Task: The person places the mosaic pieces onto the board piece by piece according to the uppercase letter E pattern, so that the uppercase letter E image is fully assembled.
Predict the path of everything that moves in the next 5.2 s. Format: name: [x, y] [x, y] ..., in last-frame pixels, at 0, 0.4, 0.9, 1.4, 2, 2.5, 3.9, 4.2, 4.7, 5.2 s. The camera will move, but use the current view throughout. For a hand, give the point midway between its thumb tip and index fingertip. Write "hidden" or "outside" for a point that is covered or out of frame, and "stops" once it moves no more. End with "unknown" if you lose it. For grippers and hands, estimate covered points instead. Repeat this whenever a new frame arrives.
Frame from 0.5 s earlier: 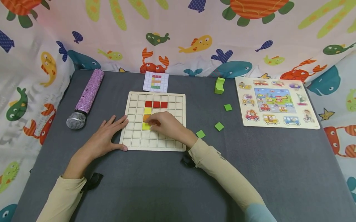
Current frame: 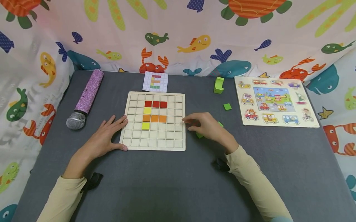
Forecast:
green square mosaic tile: [199, 135] [200, 134] [198, 136] [182, 132] [149, 133] [144, 135] stops
green square mosaic tile: [220, 125] [220, 125] [220, 125] [220, 125] [220, 125] [220, 125] [220, 125] [218, 126] [214, 128] [186, 128]
right hand: [186, 126] [199, 134] [196, 134] [181, 129] [149, 131] [142, 132] [213, 120] [217, 124] [213, 125] [186, 125]

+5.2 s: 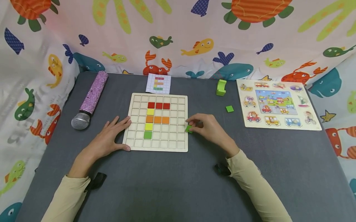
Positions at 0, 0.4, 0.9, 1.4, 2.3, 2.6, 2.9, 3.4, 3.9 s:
green square mosaic tile: [189, 129] [165, 136] [156, 135] stops
green square mosaic tile: [230, 109] [230, 109] [230, 109] [230, 109] [229, 109] [229, 110] [228, 111] [209, 125] [173, 132]
right hand: [189, 126] [165, 133] [155, 133] [155, 133] [217, 112] [227, 108] [227, 111] [207, 121] [171, 128]

